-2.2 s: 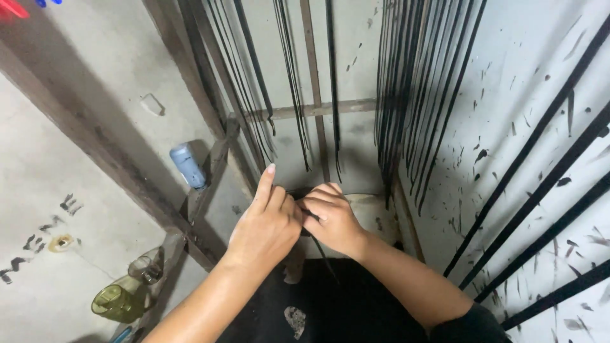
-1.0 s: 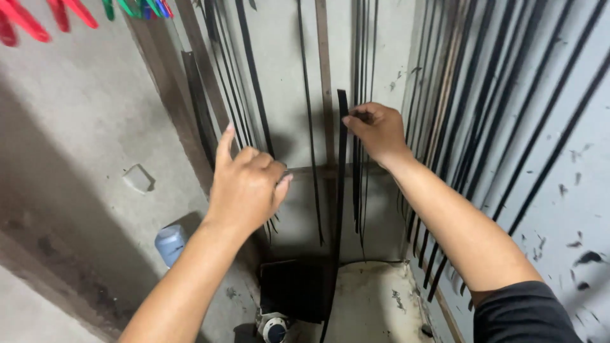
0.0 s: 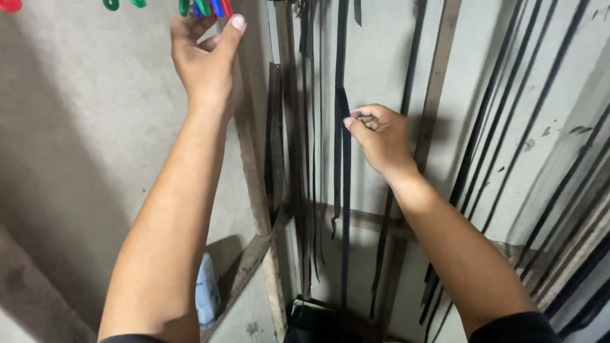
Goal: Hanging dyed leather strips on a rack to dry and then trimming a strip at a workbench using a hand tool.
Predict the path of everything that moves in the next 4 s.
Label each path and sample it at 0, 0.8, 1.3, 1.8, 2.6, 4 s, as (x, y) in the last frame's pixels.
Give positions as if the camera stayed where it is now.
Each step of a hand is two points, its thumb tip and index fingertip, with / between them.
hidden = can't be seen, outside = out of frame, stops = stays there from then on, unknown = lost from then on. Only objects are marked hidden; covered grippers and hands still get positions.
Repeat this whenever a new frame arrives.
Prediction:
long black leather strip: (346, 219) (319, 148) (321, 153) (303, 145) (297, 150) (299, 160)
red clothespin: (226, 8) outside outside outside outside outside
left hand: (235, 22)/(203, 13) outside outside/(206, 5) outside/(212, 10) outside (256, 56)/(246, 34)
right hand: (349, 120)/(351, 117) (325, 45)/(321, 41) (311, 27)/(306, 23) (300, 26)/(296, 21) (286, 41)/(280, 20) (286, 47)/(285, 22)

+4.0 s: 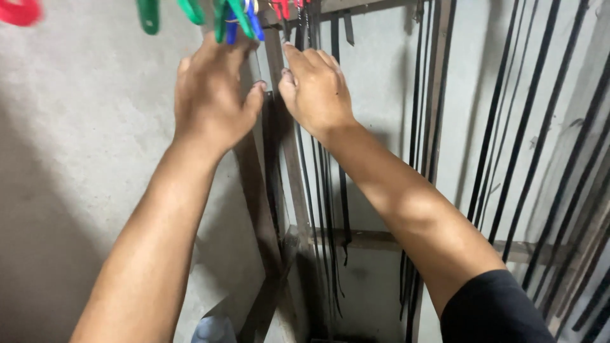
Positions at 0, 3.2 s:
right hand: (289, 72)/(286, 44) outside

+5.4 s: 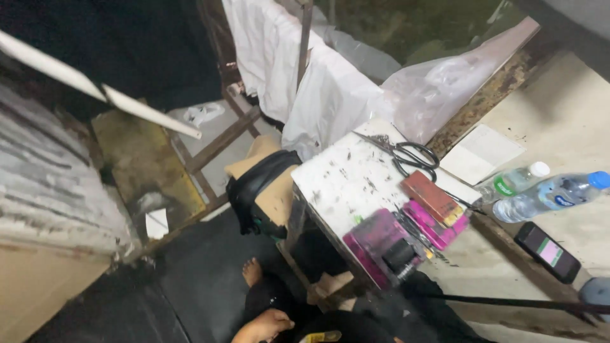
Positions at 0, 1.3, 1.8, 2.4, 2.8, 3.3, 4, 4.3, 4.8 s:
long black leather strip: hidden hidden hidden hidden hidden hidden hidden (267, 179) (261, 218)

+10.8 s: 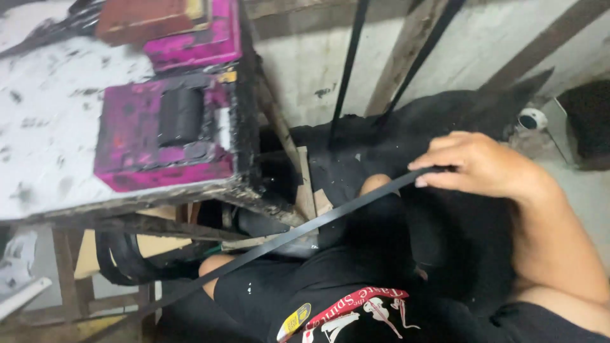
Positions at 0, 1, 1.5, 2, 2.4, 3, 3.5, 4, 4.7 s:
long black leather strip: (286, 238) (321, 212) (332, 218) (334, 220) (343, 199) (339, 180) (334, 190) (264, 209) outside
right hand: (423, 187)/(409, 170) (454, 96)/(459, 83) (454, 115)/(450, 95) (422, 117)/(413, 106) (384, 158)/(374, 150) (379, 143)/(364, 125) (372, 160)/(354, 138) (388, 104)/(394, 79) (150, 66)/(136, 55)

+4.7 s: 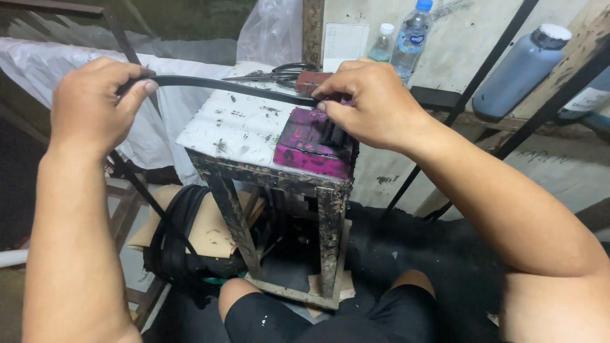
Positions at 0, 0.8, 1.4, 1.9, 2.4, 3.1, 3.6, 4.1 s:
long black leather strip: (181, 81) (281, 114) (289, 120) (302, 122) (316, 125) (319, 122) (317, 124) (329, 127)
left hand: (152, 84)/(146, 76) (273, 115)/(274, 105) (275, 119)/(274, 115) (289, 124)/(287, 118) (304, 127)/(302, 122) (304, 124)/(302, 119) (301, 126)/(299, 121) (314, 129)/(310, 125)
right hand: (323, 103)/(316, 97) (318, 116)/(311, 111) (321, 129)/(311, 121) (338, 129)/(326, 123) (353, 130)/(344, 124) (354, 121)/(344, 117) (351, 127)/(341, 123) (368, 132)/(358, 126)

